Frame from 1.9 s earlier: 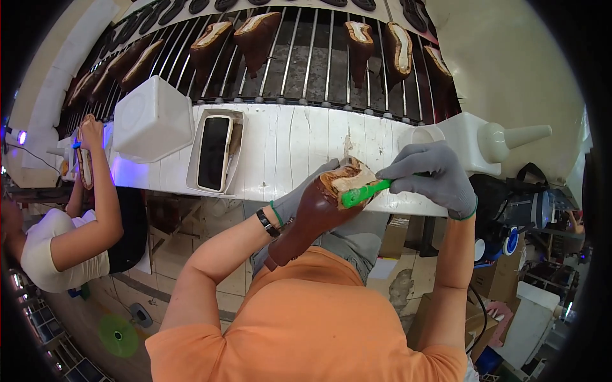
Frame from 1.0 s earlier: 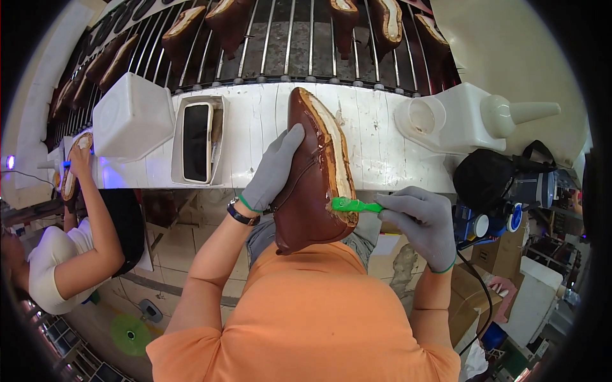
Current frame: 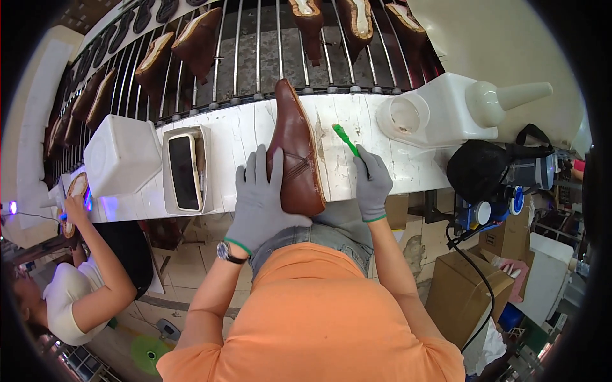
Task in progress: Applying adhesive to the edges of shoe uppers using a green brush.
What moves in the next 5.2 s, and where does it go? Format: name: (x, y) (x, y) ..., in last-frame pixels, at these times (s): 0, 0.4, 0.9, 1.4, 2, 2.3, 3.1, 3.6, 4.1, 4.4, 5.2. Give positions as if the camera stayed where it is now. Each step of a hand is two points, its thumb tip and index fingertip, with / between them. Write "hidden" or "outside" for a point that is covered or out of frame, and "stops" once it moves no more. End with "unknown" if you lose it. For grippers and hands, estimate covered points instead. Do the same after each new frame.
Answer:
green brush: (348, 142) (351, 142) (357, 136) hidden hidden (325, 63) (300, 115) (312, 146) (328, 173) (359, 157) (315, 174)
brown leather ankle boot: (296, 153) (286, 147) (236, 36) (245, 31) stops
glue-covered cardboard piece: hidden hidden hidden hidden hidden (297, 44) (292, 151) (302, 152) (302, 151) (295, 140) (303, 140)
left hand: (303, 214)/(275, 146) (290, 204)/(258, 141) (247, 58)/(208, 45) (258, 92)/(227, 73) (254, 88)/(254, 77) (240, 81)/(281, 75) (279, 113)/(270, 116) (278, 113)/(272, 117) (278, 111)/(272, 113) (257, 114)/(255, 118) (286, 108)/(267, 114)

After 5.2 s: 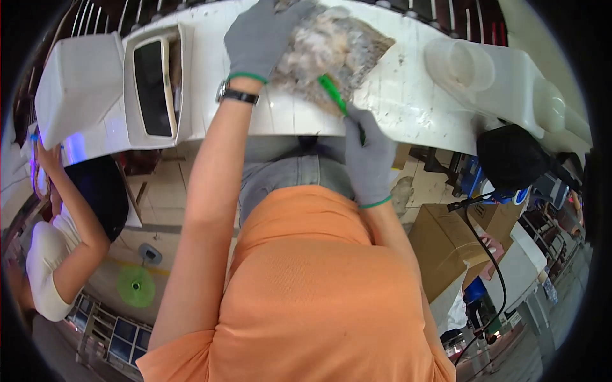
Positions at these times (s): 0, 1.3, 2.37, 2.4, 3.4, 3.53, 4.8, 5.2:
green brush: (336, 97) (402, 75) (364, 95) (345, 101) (414, 21) (418, 42) (374, 59) (390, 62)
glue-covered cardboard piece: (330, 53) (334, 45) (335, 51) (334, 49) (328, 46) (322, 63) hidden hidden
left hand: (310, 8)/(279, 14) (308, 8)/(277, 9) (317, 9)/(277, 4) (317, 8)/(277, 1) (297, 8)/(272, 8) (281, 35)/(278, 38) unknown
right hand: (353, 124)/(351, 112) (404, 108)/(405, 88) (360, 127)/(363, 114) (359, 127)/(361, 116) (416, 45)/(418, 39) (417, 71)/(422, 60) (376, 84)/(383, 70) (392, 86)/(401, 74)

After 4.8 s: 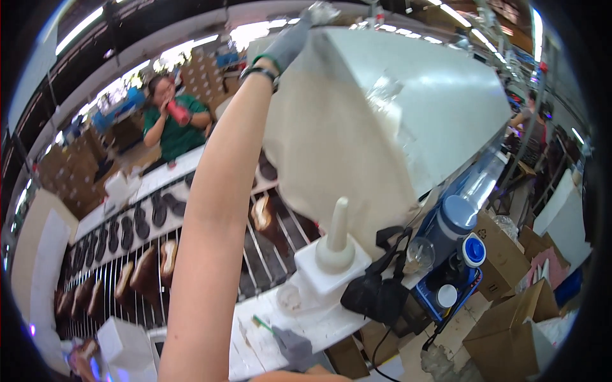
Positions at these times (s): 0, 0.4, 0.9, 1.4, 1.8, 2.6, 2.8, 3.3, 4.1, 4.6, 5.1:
green brush: (265, 326) (269, 323) (282, 327) (278, 331) (267, 326) (306, 306) (302, 299) (296, 298) (287, 297) (299, 300) (297, 301)
brown leather ankle boot: (229, 263) (229, 263) (229, 263) (233, 236) (232, 239) (232, 341) (230, 342) (223, 343) (188, 327) (189, 350) (206, 361)
left hand: (316, 23)/(308, 27) (240, 246)/(234, 234) (212, 280)/(215, 273) (221, 219)/(219, 213) (217, 218)/(227, 217) (229, 315)/(224, 318) (227, 323)/(223, 324) (217, 322)/(215, 321) (198, 325)/(202, 318) (211, 356)/(203, 342) (234, 368)/(213, 353)
right hand: (276, 337)/(273, 328) (280, 334)/(278, 325) (289, 336)/(286, 327) (286, 341)/(283, 331) (276, 340)/(276, 328) (313, 317)/(317, 312) (311, 311)/(314, 310) (290, 304)/(294, 298) (296, 311)/(297, 308) (306, 312)/(313, 312) (307, 308)/(311, 308)

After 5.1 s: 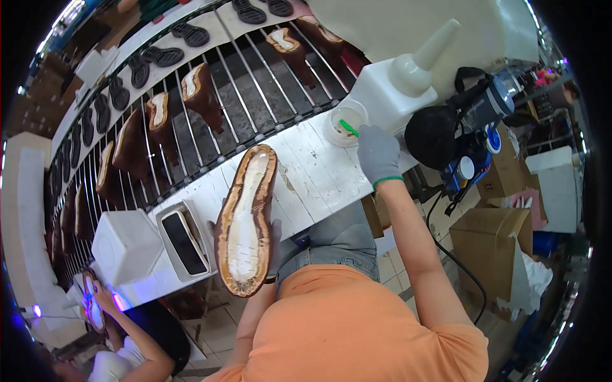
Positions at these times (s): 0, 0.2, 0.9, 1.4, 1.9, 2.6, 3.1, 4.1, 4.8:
green brush: (350, 129) (353, 129) (314, 217) (313, 210) (308, 143) (308, 141) (317, 196) (302, 240) (286, 158)
brown leather ankle boot: (246, 220) (258, 221) (300, 219) (296, 216) (298, 213) (298, 213) (296, 215) (294, 222) (294, 179)
left hand: (276, 223)/(247, 208) (285, 226)/(257, 207) (296, 217)/(270, 204) (300, 213)/(272, 211) (300, 212)/(281, 209) (301, 212)/(281, 207) (297, 210)/(277, 204) (310, 238)/(291, 192) (286, 218)/(301, 181)
right hand: (362, 138)/(365, 139) (365, 139)/(367, 141) (333, 219)/(324, 206) (332, 219)/(325, 206) (326, 156)/(326, 151) (328, 154)/(328, 152) (338, 205)/(332, 199) (331, 233)/(317, 224) (328, 152)/(318, 140)

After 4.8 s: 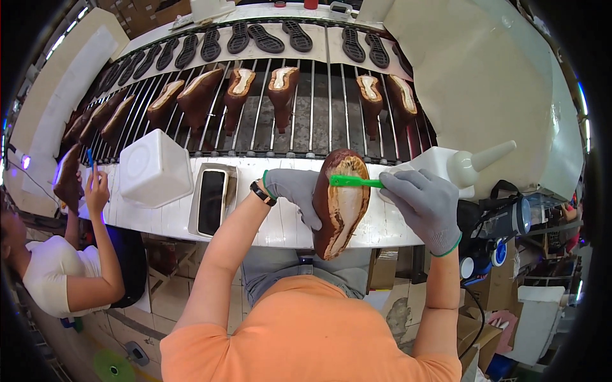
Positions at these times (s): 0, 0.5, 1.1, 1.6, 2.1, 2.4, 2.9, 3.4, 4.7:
green brush: (357, 181) (356, 201) (391, 200) (409, 194) (402, 190) (402, 190) (395, 184) (354, 241) (359, 207)
brown leather ankle boot: (339, 202) (343, 196) (302, 193) (302, 193) (302, 193) (302, 193) (305, 207) (322, 215) (327, 218)
left hand: (318, 230)/(343, 207) (327, 218)/(345, 192) (285, 331)/(306, 278) (210, 345)/(231, 318) (219, 354)/(253, 347) (288, 162)/(287, 146) (304, 180)/(299, 181) (311, 189)/(316, 184) (323, 206)/(322, 190)
right hand: (388, 194)/(388, 180) (389, 206)/(386, 194) (399, 218)/(398, 211) (413, 216)/(415, 209) (409, 202)/(412, 202) (409, 203)/(407, 202) (397, 209)/(390, 202) (372, 249)/(370, 235) (384, 213)/(379, 202)

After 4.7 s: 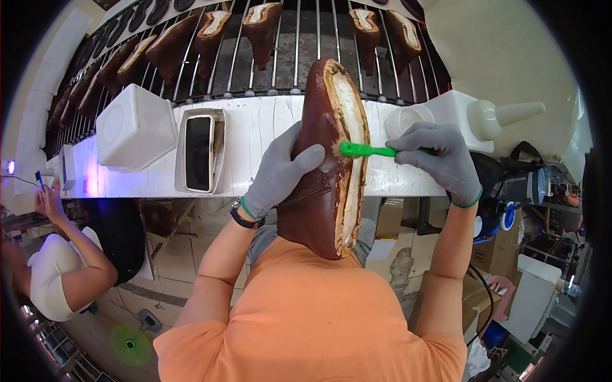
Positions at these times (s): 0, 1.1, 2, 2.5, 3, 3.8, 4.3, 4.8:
green brush: (368, 151) (364, 217) (351, 188) (346, 183) (354, 194) (400, 172) (366, 145) (356, 175)
brown leather ankle boot: (329, 164) (317, 172) (320, 215) (319, 225) (322, 224) (292, 145) stops
left hand: (323, 148)/(322, 130) (312, 130)/(325, 136) (359, 224)/(363, 201) (372, 235)/(375, 220) (372, 238)/(368, 228) (299, 125)/(282, 115) (285, 200)/(278, 141) (296, 195)/(272, 130)
right hand: (399, 160)/(392, 145) (392, 213)/(384, 198) (376, 185)/(366, 171) (373, 180)/(364, 166) (377, 190)/(366, 176) (398, 180)/(386, 177) (369, 163)/(357, 155) (376, 177)/(368, 164)

